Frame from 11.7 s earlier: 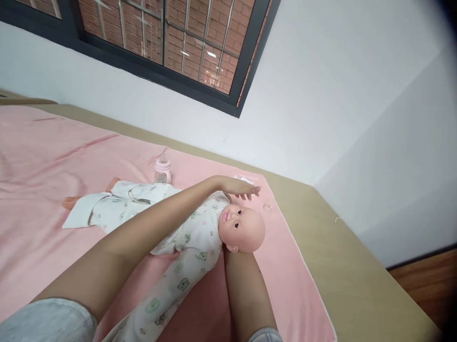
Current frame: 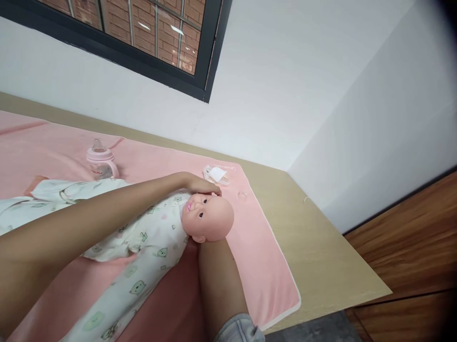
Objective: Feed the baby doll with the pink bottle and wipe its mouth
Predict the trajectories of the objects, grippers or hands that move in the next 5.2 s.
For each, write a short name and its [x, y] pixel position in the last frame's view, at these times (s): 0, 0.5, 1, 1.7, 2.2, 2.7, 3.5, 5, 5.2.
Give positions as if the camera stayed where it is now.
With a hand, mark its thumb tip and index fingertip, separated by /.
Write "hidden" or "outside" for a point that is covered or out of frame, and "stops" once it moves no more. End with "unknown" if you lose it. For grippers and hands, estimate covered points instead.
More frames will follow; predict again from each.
baby doll in white printed pajamas: [141, 231] [145, 230] [149, 231] [121, 226] stops
white wipe: [218, 174] [218, 174] [218, 174] [218, 174] [231, 182] [203, 192] [200, 182] [198, 213] [199, 211]
left hand: [218, 194]/[213, 200] [222, 197]/[216, 206] [226, 197]/[220, 204] [191, 188]/[196, 183] [188, 176]/[194, 172] [189, 190]/[197, 182] [188, 177]/[191, 176] [188, 210]/[186, 213] [188, 208]/[190, 212]

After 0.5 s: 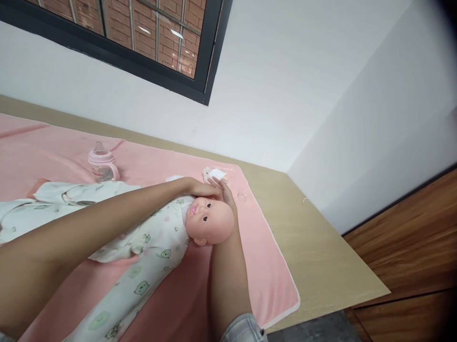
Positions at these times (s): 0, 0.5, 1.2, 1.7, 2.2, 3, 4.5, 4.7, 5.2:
baby doll in white printed pajamas: [146, 231] [150, 232] [122, 227] stops
white wipe: [217, 174] [217, 174] [217, 174] [230, 183] [202, 193] [200, 183] [198, 214] [199, 212] [203, 205]
left hand: [221, 199]/[215, 207] [226, 198]/[220, 205] [190, 189]/[196, 184] [188, 178]/[194, 173] [189, 191]/[197, 184] [188, 179]/[191, 178] [188, 211]/[186, 214] [188, 209]/[190, 213] [193, 204]/[200, 205]

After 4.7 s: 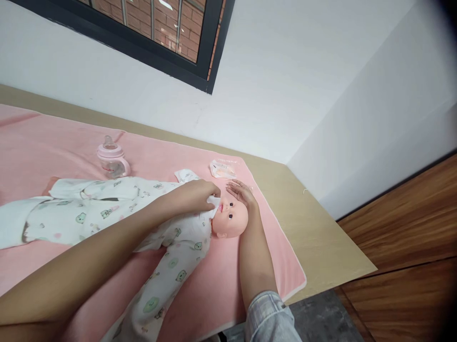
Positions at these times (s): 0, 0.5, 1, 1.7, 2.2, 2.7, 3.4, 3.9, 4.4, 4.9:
white wipe: [214, 205] [216, 198] [220, 196] [223, 201] [216, 199] [217, 207] [215, 204] [216, 200] [221, 197] [225, 202]
left hand: [209, 203]/[211, 207] [212, 198]/[218, 199] [216, 196]/[222, 199] [217, 200]/[223, 204] [212, 198]/[219, 197] [212, 207]/[211, 208] [212, 203]/[210, 207] [214, 199]/[216, 201] [215, 198]/[221, 201] [217, 203]/[225, 207]

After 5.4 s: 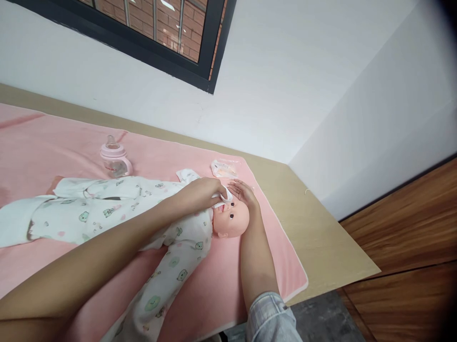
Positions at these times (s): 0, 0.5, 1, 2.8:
pink baby bottle: [115, 158] [115, 158] [115, 158] [127, 145]
white wipe: [225, 198] [207, 172] [219, 178] [225, 168]
left hand: [220, 198]/[225, 202] [206, 172]/[208, 172] [198, 166]/[202, 158] [142, 149]/[134, 138]
right hand: [236, 183]/[235, 181] [238, 173]/[232, 171] [230, 175]/[220, 174] [248, 189]/[258, 183]

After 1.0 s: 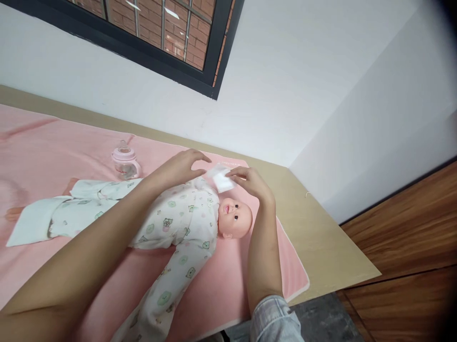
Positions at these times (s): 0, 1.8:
pink baby bottle: [125, 161] [140, 149]
white wipe: [224, 181] [229, 171]
left hand: [205, 170]/[208, 162] [153, 153]/[145, 143]
right hand: [234, 178]/[225, 177] [250, 192]/[260, 186]

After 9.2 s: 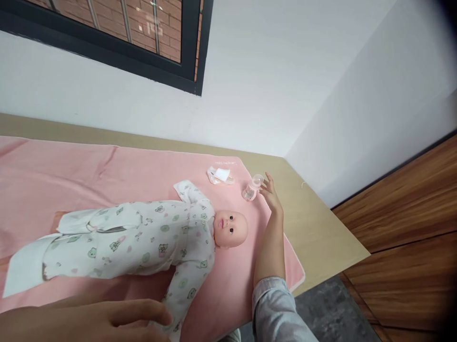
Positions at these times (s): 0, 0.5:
right hand: [259, 190]/[266, 174] [250, 194]/[261, 178]

